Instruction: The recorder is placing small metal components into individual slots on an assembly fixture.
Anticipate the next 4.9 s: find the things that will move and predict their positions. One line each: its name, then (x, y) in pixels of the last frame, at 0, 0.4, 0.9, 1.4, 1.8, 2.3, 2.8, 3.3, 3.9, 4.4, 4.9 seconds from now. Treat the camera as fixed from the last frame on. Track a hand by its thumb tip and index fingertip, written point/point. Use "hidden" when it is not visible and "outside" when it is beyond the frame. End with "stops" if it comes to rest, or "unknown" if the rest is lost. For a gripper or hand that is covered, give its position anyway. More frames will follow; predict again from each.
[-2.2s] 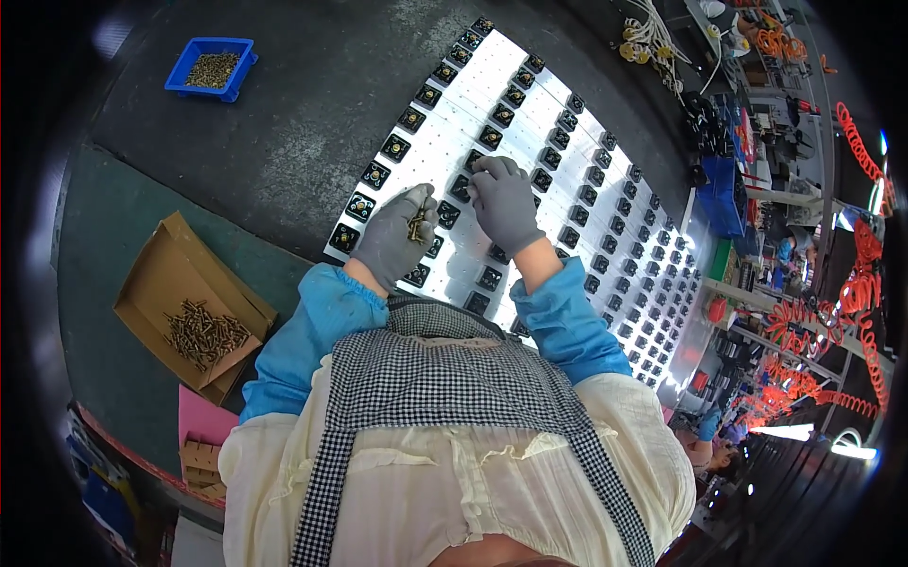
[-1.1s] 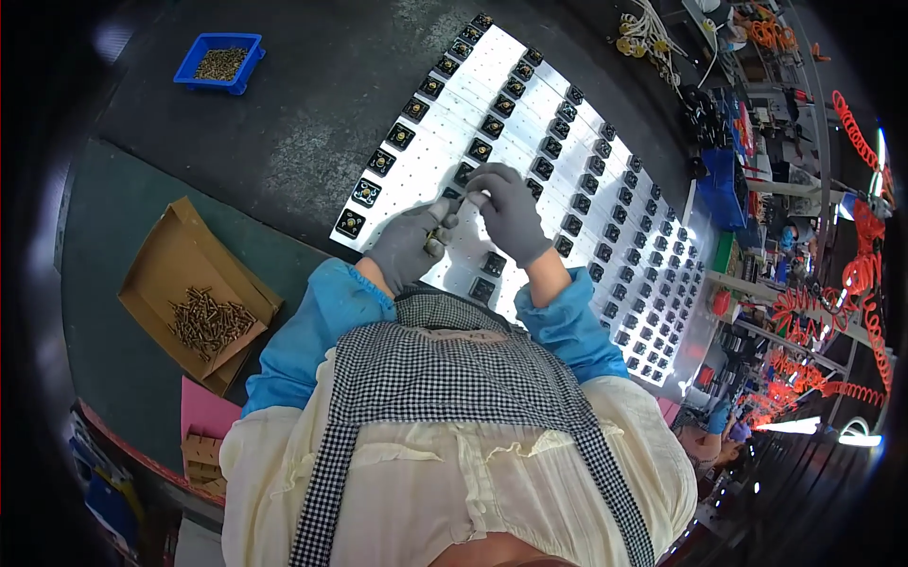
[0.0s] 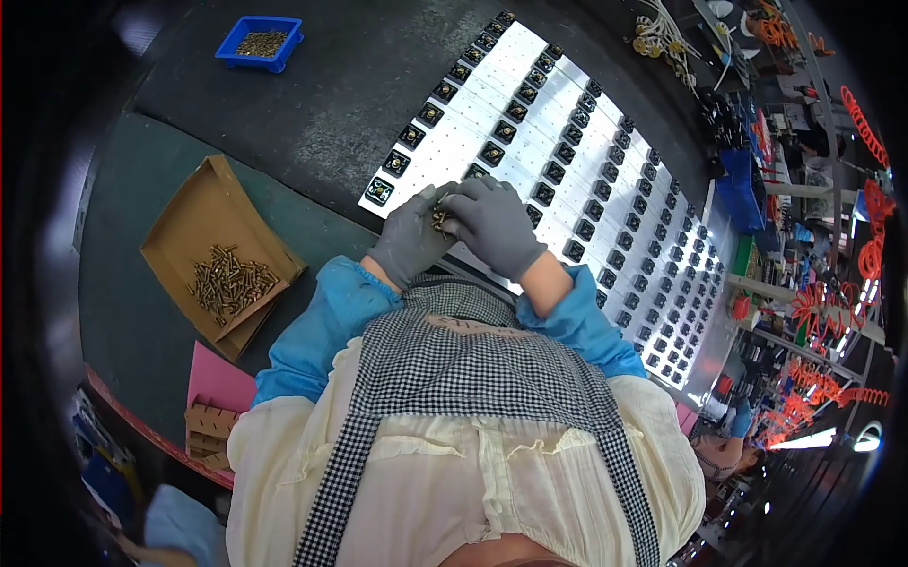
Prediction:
handful of small brass pins: (438, 218) (441, 236) (439, 240) (431, 246) (417, 239) (417, 243) (417, 241) (388, 233) (394, 243) (423, 261) (413, 254)
left hand: (456, 208)/(464, 199) (461, 233)/(461, 208) (432, 206)/(453, 217) (432, 208)/(445, 224) (411, 215)/(429, 209) (415, 215)/(431, 209) (414, 208)/(428, 209) (385, 200)/(398, 202) (394, 202)/(407, 210) (428, 226)/(439, 236) (406, 237)/(425, 224)
right hand: (450, 225)/(448, 207) (452, 232)/(448, 220) (453, 228)/(454, 212) (469, 210)/(469, 203) (475, 203)/(476, 198) (470, 202)/(473, 199) (471, 202)/(474, 199) (455, 211)/(448, 172) (448, 216)/(445, 194) (448, 240)/(447, 221) (457, 232)/(456, 220)

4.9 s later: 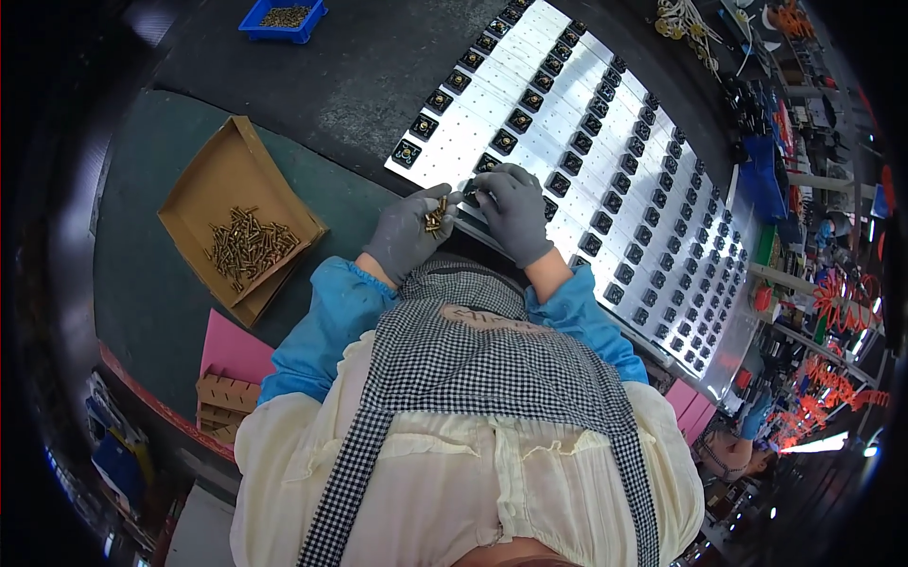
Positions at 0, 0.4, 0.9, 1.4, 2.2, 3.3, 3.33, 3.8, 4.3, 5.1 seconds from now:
handful of small brass pins: (436, 218) (432, 229) (442, 232) (467, 234) (486, 243) hidden hidden hidden hidden (481, 226)
left hand: (429, 200)/(448, 189) (439, 197)/(451, 191) (457, 204)/(469, 198) (485, 208)/(494, 201) (500, 216)/(511, 220) (520, 213)/(527, 223) (521, 213)/(528, 225) (519, 205)/(525, 210) (500, 210)/(508, 200) (490, 195)/(502, 199)
right hand: (481, 195)/(481, 183) (480, 194)/(477, 185) (483, 204)/(477, 191) (551, 230)/(556, 225) (541, 234)/(550, 225) (549, 216)/(557, 199) (546, 219)/(551, 203) (573, 195)/(573, 193) (582, 188)/(587, 179) (561, 186)/(566, 180)

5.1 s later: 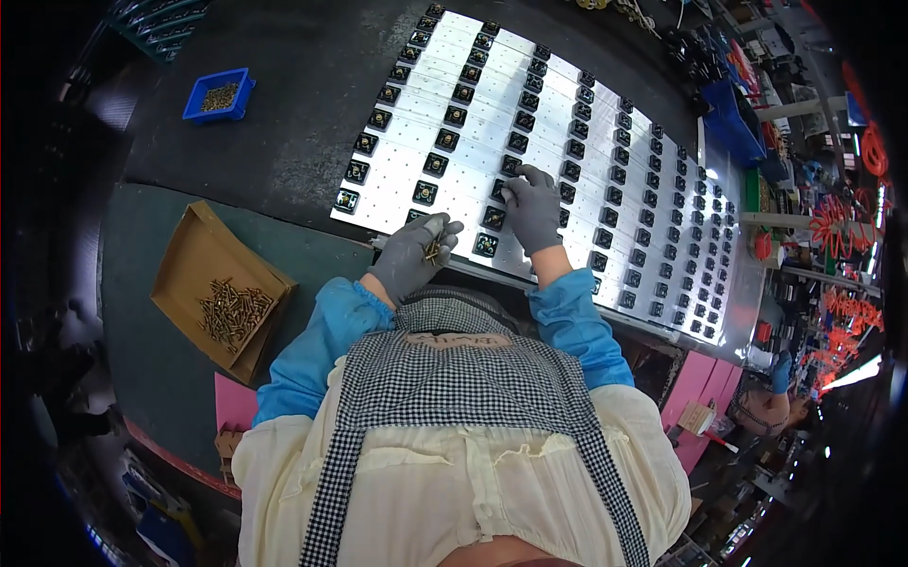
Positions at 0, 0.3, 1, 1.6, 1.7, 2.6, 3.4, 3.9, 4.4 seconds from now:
handful of small brass pins: (433, 251) (444, 243) (476, 232) (464, 227) (463, 226) (489, 208) (485, 199) (495, 187) (487, 192)
left hand: (434, 219)/(448, 219) (450, 224)/(455, 213) (485, 228)/(486, 201) (460, 187)/(472, 198) (458, 184)/(473, 195) (491, 168)/(503, 179) (481, 177)/(494, 172) (499, 175)/(504, 172) (480, 164)/(496, 166)
right hand: (506, 191)/(511, 184) (470, 226)/(469, 209) (490, 208)/(486, 197) (517, 165)/(517, 159) (519, 165)/(519, 160) (511, 174)/(507, 165) (523, 144)/(524, 141) (512, 159)/(511, 146) (536, 126)/(531, 121)

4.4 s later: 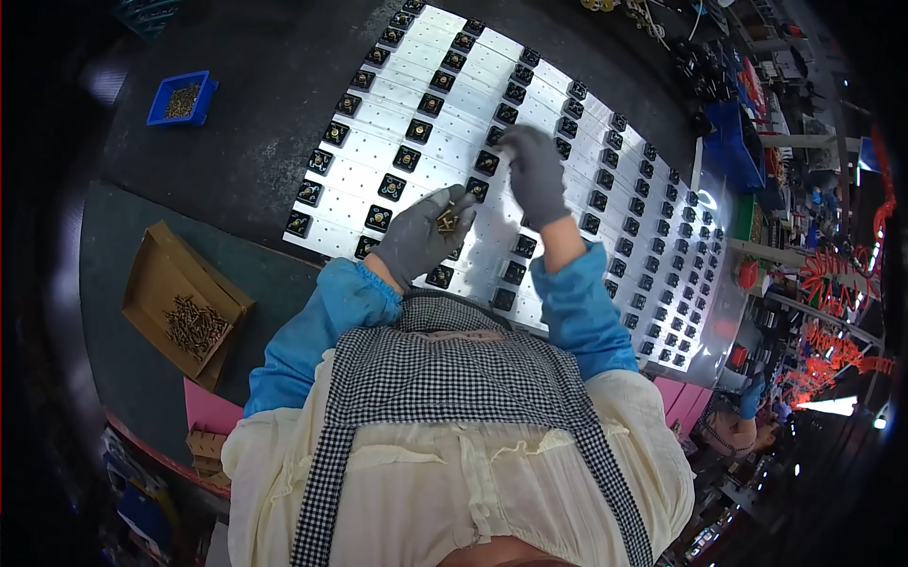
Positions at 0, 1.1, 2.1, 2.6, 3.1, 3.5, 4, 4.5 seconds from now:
handful of small brass pins: (447, 220) (445, 215) (441, 212) (453, 193) (442, 208) (443, 201) (444, 195) (437, 199)
left hand: (441, 188)/(460, 191) (444, 186)/(460, 190) (441, 181)/(460, 179) (456, 164)/(471, 166) (450, 184)/(466, 180) (451, 169)/(464, 169) (447, 162)/(466, 165) (433, 170)/(450, 170)
right hand: (510, 148)/(504, 143) (475, 173)/(472, 164) (515, 116)/(514, 106) (497, 126)/(495, 118) (522, 92)/(524, 89) (524, 88)/(531, 78) (467, 157)/(458, 150) (535, 72)/(535, 71)

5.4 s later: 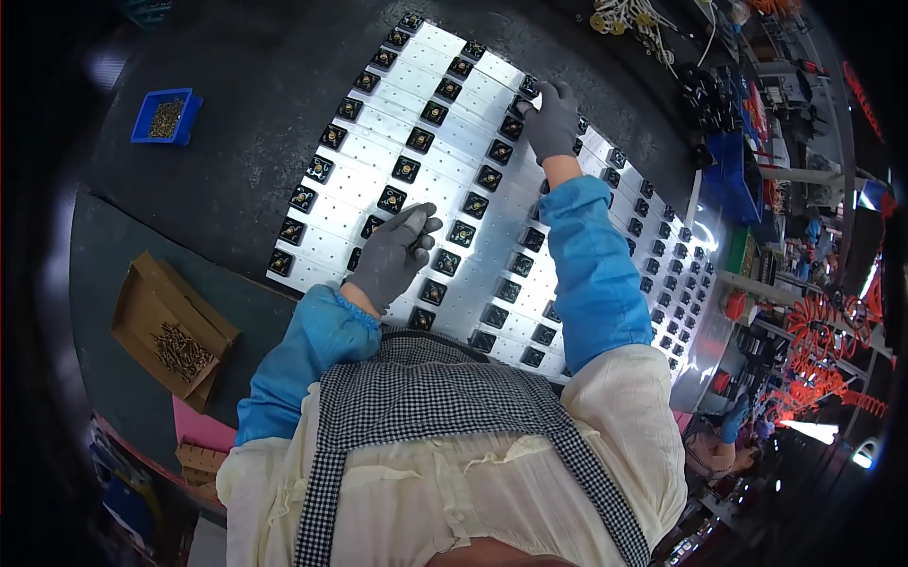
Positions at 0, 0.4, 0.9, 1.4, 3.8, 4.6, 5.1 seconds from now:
handful of small brass pins: hidden hidden hidden hidden hidden (509, 350) (466, 305)
left hand: (420, 215)/(432, 211) (423, 202)/(437, 218) (386, 231)/(404, 214) (349, 246)/(362, 226) (196, 311)/(197, 321) (527, 328)/(534, 322) (472, 275)/(484, 268)
right hand: (528, 99)/(535, 91) (441, 208)/(431, 199) (543, 77)/(541, 72) (532, 83)/(534, 77) (575, 278)/(568, 264) (554, 319)/(549, 310) (591, 127)/(591, 122)

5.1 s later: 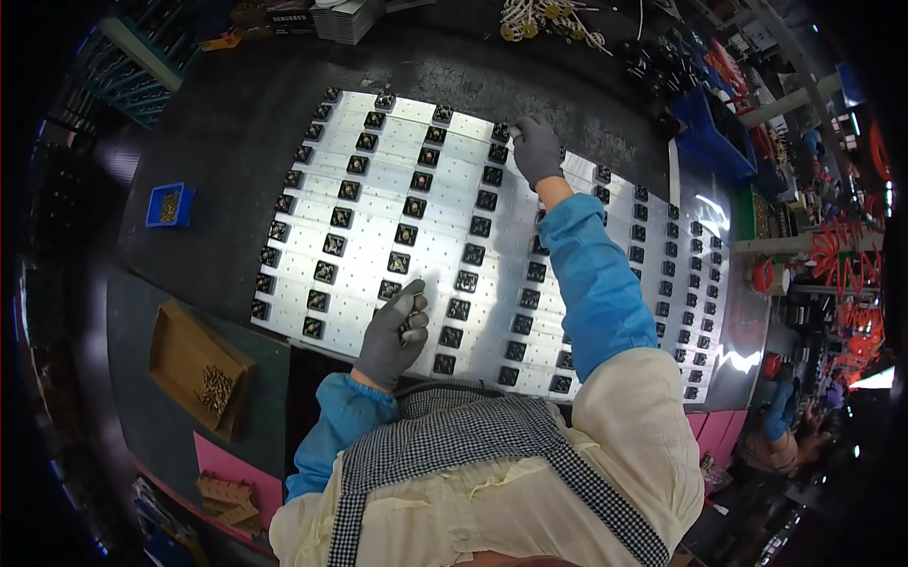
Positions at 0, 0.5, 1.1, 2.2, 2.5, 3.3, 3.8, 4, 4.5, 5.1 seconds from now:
handful of small brass pins: (407, 325) (413, 302) (441, 267) (462, 252) (459, 248) (466, 241) (460, 253) (460, 253) (466, 256) (465, 271)
left hand: (405, 295)/(421, 289) (408, 272)/(427, 271) (450, 228)/(466, 226) (462, 221)/(474, 216) (461, 215)/(470, 209) (465, 210)/(481, 214) (455, 218)/(475, 223) (455, 214)/(470, 221) (467, 229)/(480, 231) (461, 239)/(472, 234)
right hand: (513, 130)/(514, 126) (509, 127)/(507, 122) (497, 136)/(496, 128) (504, 152)/(504, 147) (504, 152)/(503, 146) (495, 183)/(493, 178) (497, 177)/(496, 171) (496, 177)/(498, 168) (497, 199)/(494, 192) (491, 199)/(492, 191)

